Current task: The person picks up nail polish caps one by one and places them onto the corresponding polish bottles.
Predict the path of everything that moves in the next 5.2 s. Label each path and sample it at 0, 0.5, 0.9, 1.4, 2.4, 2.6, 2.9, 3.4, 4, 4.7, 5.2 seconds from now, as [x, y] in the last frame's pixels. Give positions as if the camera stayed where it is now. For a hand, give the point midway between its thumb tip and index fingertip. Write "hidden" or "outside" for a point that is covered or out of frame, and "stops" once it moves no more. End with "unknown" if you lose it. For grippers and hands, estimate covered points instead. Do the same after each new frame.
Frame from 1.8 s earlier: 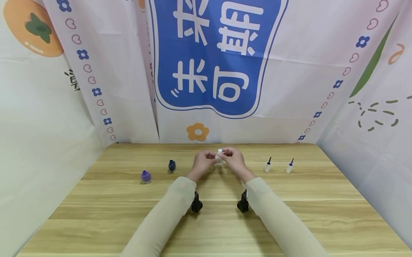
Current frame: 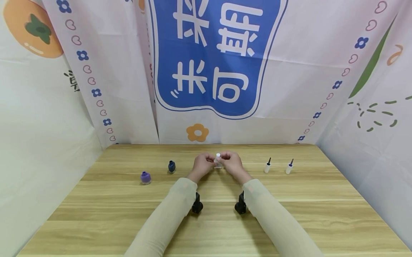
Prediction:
left hand: [210, 162] [210, 162] [209, 160] [206, 155] [185, 152] [176, 151] [160, 149] [140, 154] [132, 164] [138, 175] [140, 178]
right hand: [212, 158] [212, 158] [213, 156] [217, 151] [236, 149] [244, 147] [260, 145] [285, 150] [289, 161] [284, 167] [282, 170]

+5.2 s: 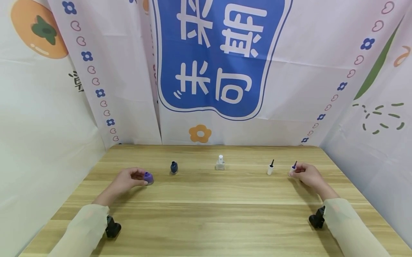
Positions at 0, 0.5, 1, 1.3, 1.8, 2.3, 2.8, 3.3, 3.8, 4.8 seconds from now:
purple nail polish bottle: [148, 178] [148, 179] [148, 179] [147, 178] [146, 175] [151, 171] [161, 170] [175, 172] [189, 178] [207, 184]
white cap with purple brush: [293, 171] [292, 171] [292, 171] [293, 170] [295, 166] [293, 162] [288, 159] [276, 157] [261, 161] [236, 171]
left hand: [142, 178] [142, 179] [142, 179] [142, 178] [141, 175] [146, 173] [155, 172] [169, 174] [184, 179] [201, 185]
right hand: [285, 172] [285, 173] [286, 172] [287, 172] [286, 168] [284, 164] [278, 160] [267, 159] [252, 163] [226, 174]

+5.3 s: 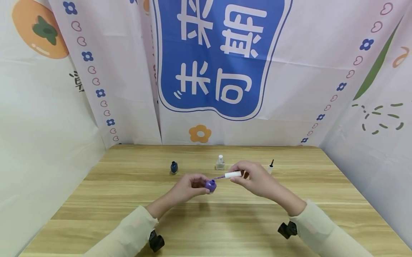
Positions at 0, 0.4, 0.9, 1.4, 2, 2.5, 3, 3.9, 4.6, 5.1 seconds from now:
white cap with purple brush: [232, 174] [231, 177] [229, 178] [227, 180] [223, 181] [223, 180] [222, 179] [219, 178] stops
right hand: [224, 177] [223, 179] [221, 181] [218, 182] [214, 183] [214, 182] [214, 182] [212, 177] [213, 182] [212, 178]

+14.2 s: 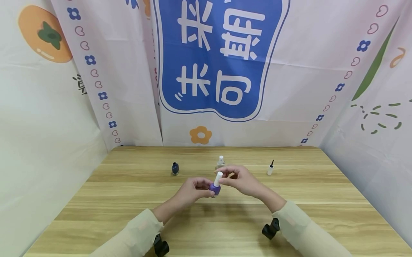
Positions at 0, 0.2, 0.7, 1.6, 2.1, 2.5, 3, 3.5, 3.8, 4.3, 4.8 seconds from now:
purple nail polish bottle: [215, 190] [216, 191] [216, 190] [217, 189] [217, 189] [218, 187] [223, 183] [231, 180] [234, 179] [239, 177] [242, 178]
white cap with purple brush: [218, 178] [219, 180] [219, 179] [219, 178] [220, 176] [221, 175] [225, 171] [233, 169] [237, 168] [242, 166] [244, 168]
left hand: [209, 189] [210, 190] [210, 189] [210, 189] [211, 188] [213, 186] [217, 183] [225, 180] [228, 178] [234, 177] [237, 178]
right hand: [212, 177] [211, 178] [211, 179] [213, 180] [213, 178] [215, 176] [219, 173] [227, 169] [230, 168] [235, 167] [237, 169]

